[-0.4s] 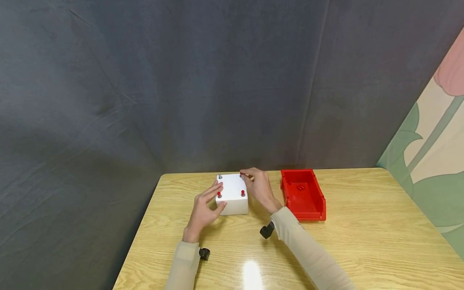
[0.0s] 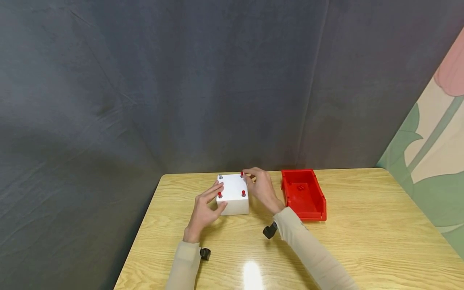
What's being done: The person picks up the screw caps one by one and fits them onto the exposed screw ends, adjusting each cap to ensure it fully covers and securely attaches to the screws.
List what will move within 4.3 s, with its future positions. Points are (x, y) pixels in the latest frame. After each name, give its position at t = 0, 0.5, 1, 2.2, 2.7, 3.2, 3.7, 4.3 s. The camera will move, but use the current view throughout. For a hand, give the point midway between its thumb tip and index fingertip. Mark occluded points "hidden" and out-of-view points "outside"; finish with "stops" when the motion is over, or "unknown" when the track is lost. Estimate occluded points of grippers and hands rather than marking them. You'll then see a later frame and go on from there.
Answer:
right hand: (249, 174) (255, 174) (263, 175) (279, 174) (285, 175) (287, 177) (290, 177) (293, 178)

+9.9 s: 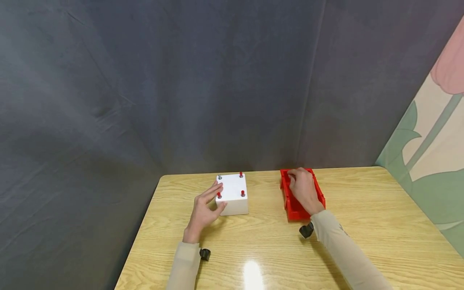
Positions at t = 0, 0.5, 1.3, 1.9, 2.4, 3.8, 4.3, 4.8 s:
small red screw cap: (289, 176) (287, 175) (284, 175) (279, 173) (274, 172) (264, 169) (259, 169) (255, 168)
right hand: (294, 174) (292, 173) (289, 174) (284, 172) (279, 171) (268, 168) (264, 168) (259, 166)

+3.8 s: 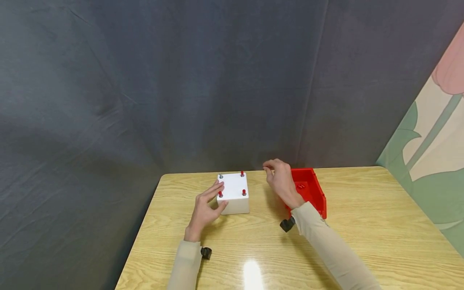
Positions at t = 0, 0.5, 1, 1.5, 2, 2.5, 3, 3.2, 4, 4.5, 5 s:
small red screw cap: (265, 168) (260, 169) (256, 168) (251, 167) (246, 166) (242, 167) (238, 168) (237, 168) (231, 167) (227, 168) hidden
right hand: (268, 167) (264, 167) (260, 166) (256, 165) (251, 165) (247, 165) (242, 166) (242, 166) (235, 165) (231, 167) unknown

